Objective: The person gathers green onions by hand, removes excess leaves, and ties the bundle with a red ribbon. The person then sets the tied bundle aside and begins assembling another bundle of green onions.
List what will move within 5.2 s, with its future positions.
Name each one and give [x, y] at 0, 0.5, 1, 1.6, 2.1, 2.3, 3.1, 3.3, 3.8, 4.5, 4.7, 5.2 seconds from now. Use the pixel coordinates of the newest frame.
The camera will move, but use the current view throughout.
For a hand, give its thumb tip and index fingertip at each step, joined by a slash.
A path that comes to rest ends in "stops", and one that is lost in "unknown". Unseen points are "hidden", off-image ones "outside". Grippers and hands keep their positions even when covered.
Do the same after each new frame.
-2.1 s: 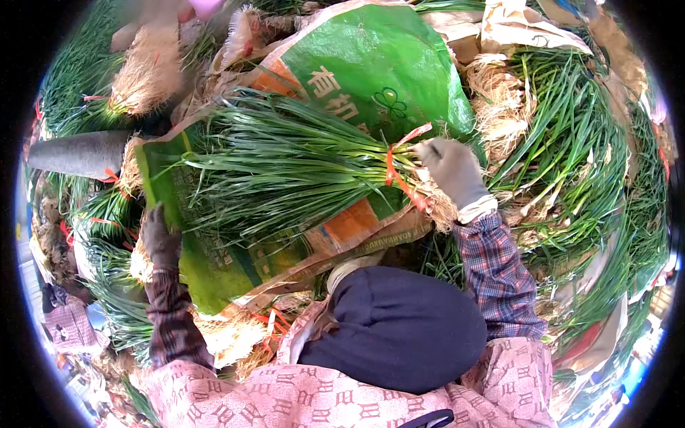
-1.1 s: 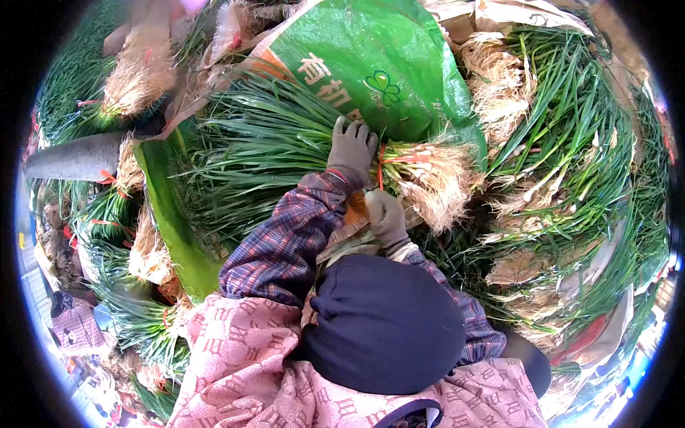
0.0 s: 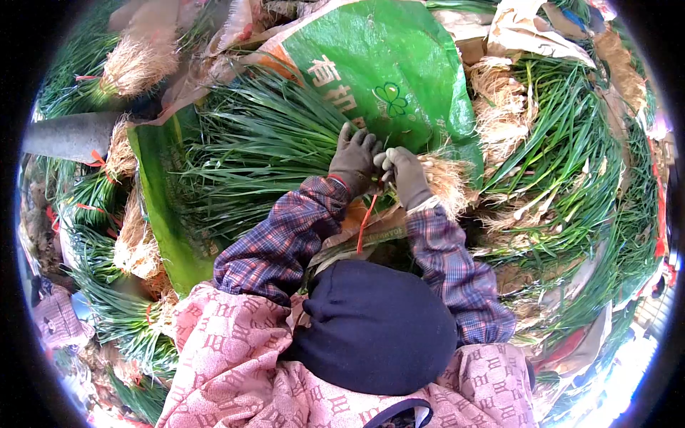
large bundle of green onions: [310, 155] [300, 161] [303, 178] [327, 154] [343, 161] [325, 158] [197, 42] [177, 48] [225, 113] [304, 117] [370, 110] [387, 121]
knotted red ribbon: [372, 203] [380, 187] [379, 193] [395, 165] [398, 180] [386, 170] [117, 6] hidden [125, 114] [407, 95] [433, 167] [424, 182]
left hand: [378, 191]/[379, 144] [348, 192]/[350, 139] [192, 224]/[172, 203] [366, 205]/[370, 179] [360, 202]/[358, 187] [372, 234]/[367, 228] [153, 38]/outside [123, 63]/outside [210, 113]/[259, 62] [392, 129]/[407, 125] [416, 182]/[378, 179] [371, 155]/[392, 146]
right hand: [392, 150]/[383, 161] [384, 212]/[387, 203] [458, 136]/[445, 144] [391, 170]/[390, 172] [445, 243]/[468, 221] [432, 202]/[447, 184] [524, 318]/[534, 272] [543, 397]/[598, 168] unknown

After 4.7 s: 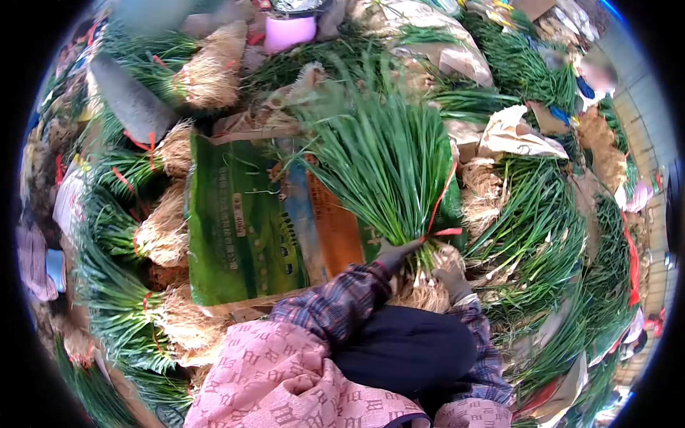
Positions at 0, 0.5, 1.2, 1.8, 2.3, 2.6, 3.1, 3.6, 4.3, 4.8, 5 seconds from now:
large bundle of green onions: [391, 187] [400, 198] [388, 135] [391, 207] [384, 217] [363, 232] [337, 266] [294, 281] hidden [131, 392] [153, 394]
knotted red ribbon: [428, 233] [420, 244] [378, 244] [335, 242] [313, 262] [283, 240] [279, 262] [255, 280] hidden [151, 391] [175, 388]
left hand: [416, 241]/[385, 240] [387, 218]/[401, 216] [359, 186]/[325, 136] [348, 240]/[348, 218] [331, 260]/[334, 225] [294, 277]/[292, 229] [275, 305]/[271, 264] [260, 305]/[254, 263] unknown
right hand: [435, 273]/[448, 247] [437, 276]/[441, 262] [406, 242]/[394, 233] [406, 262]/[387, 254] [454, 269]/[447, 270] [467, 220]/[473, 219] [448, 185]/[449, 182] [434, 242]/[435, 242] [509, 224]/[502, 216] [445, 199]/[437, 187] [470, 223]/[463, 209]

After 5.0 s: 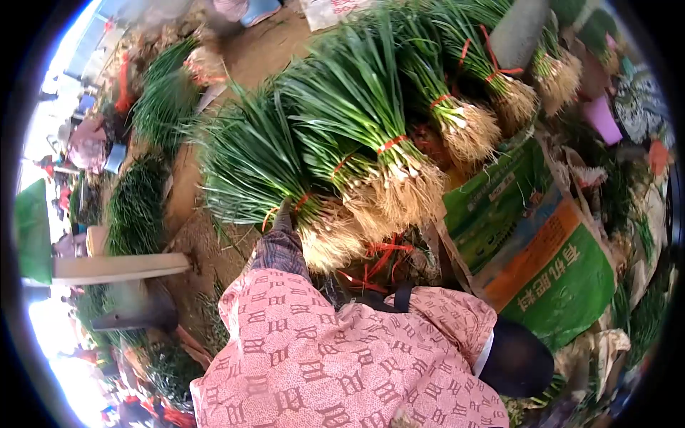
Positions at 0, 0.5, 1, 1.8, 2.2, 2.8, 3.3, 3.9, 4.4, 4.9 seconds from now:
large bundle of green onions: [278, 182] [287, 188] [472, 251] [472, 251] [472, 251] [472, 251] [472, 251] hidden hidden hidden
red ribbon strip: hidden hidden hidden [395, 256] [433, 268] [568, 255] [536, 257] [556, 301] [556, 301] hidden
left hand: [294, 160]/[286, 164] [300, 172]/[283, 170] [477, 122]/[474, 91] [396, 249]/[397, 237] [429, 256]/[430, 249] [535, 216]/[536, 214] [504, 217]/[518, 211] [543, 191]/[550, 184] [536, 424]/[537, 424] outside
right hand: [574, 358]/[578, 348] [553, 371]/[556, 366] [509, 392]/[512, 389] [535, 379]/[533, 376] [538, 301]/[544, 279] [581, 300]/[582, 300] [540, 302]/[545, 292] [537, 352]/[559, 339] outside outside

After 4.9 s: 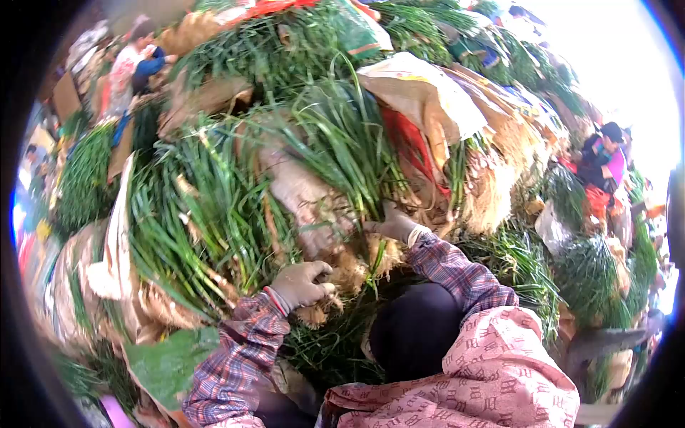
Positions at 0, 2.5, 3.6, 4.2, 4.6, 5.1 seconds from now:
small bunch of green onions: hidden [201, 201] [169, 272] [245, 290] [233, 299] [252, 314]
left hand: [335, 285]/[329, 269] [198, 231]/[200, 237] [183, 280]/[186, 256] [244, 296]/[262, 293] [252, 313]/[265, 302] [275, 331]/[290, 323]
right hand: [366, 227]/[385, 202] [377, 165]/[376, 125] [278, 258]/[285, 220] [275, 283]/[274, 283] [297, 291]/[291, 291] [324, 282]/[321, 297]

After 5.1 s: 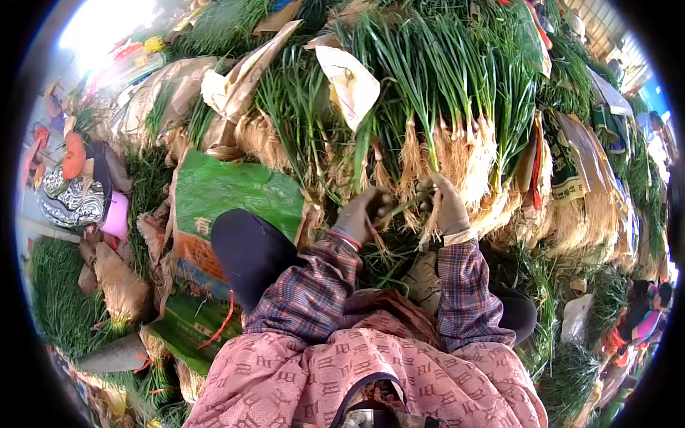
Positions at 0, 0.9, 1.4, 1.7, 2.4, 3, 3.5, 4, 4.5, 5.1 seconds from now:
small bunch of green onions: [364, 166] [377, 166] [383, 158] [394, 146] [418, 136] [438, 140] [426, 63] [407, 89] [414, 97] [446, 60]
brown sack wrapping green onions: [564, 160] [564, 160] [564, 160] [564, 160] [564, 160] [564, 160] [568, 156] [559, 157] [564, 179] [551, 181]
left hand: [372, 189]/[386, 193] [385, 206]/[389, 201] [371, 190]/[379, 184] [379, 202]/[375, 183] [400, 203]/[402, 195] [404, 206]/[402, 220] [431, 129]/[424, 147] [411, 132]/[403, 142] [425, 135]/[408, 141] [451, 117]/[447, 127]
right hand: [439, 175]/[425, 187] [385, 207]/[380, 198] [416, 193]/[417, 191] [383, 182]/[383, 178] [400, 172]/[400, 177] [435, 161]/[434, 166] [576, 179]/[582, 188] [586, 173]/[586, 179] [525, 171]/[527, 173] [586, 228]/[592, 233]

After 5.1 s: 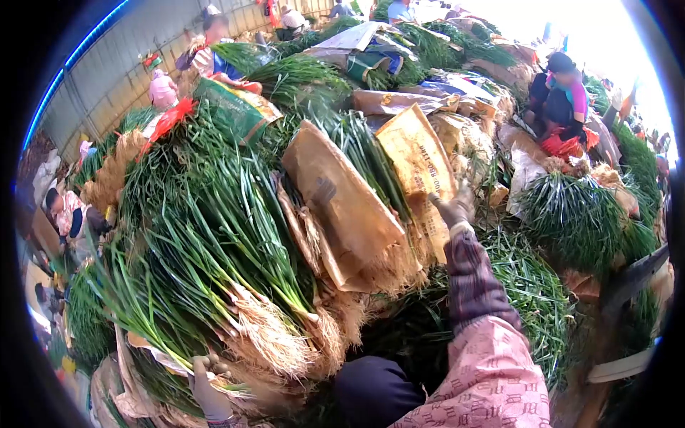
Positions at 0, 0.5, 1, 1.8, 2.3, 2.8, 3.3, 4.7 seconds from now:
small bunch of green onions: [150, 332] [200, 315] [182, 327] [226, 407] [236, 405] outside [214, 412] [202, 418]
brown sack wrapping green onions: [364, 203] [357, 190] [351, 202] [330, 222] stops
left hand: [199, 362]/[209, 365] [237, 353]/[243, 356] [231, 369]/[240, 369] outside/[265, 424] outside outside outside outside
right hand: [435, 192]/[446, 184] [340, 209]/[341, 206] [369, 201]/[378, 191] [250, 412]/[263, 402] [273, 371]/[273, 379] outside [243, 415]/[256, 415] [232, 414]/[243, 399]

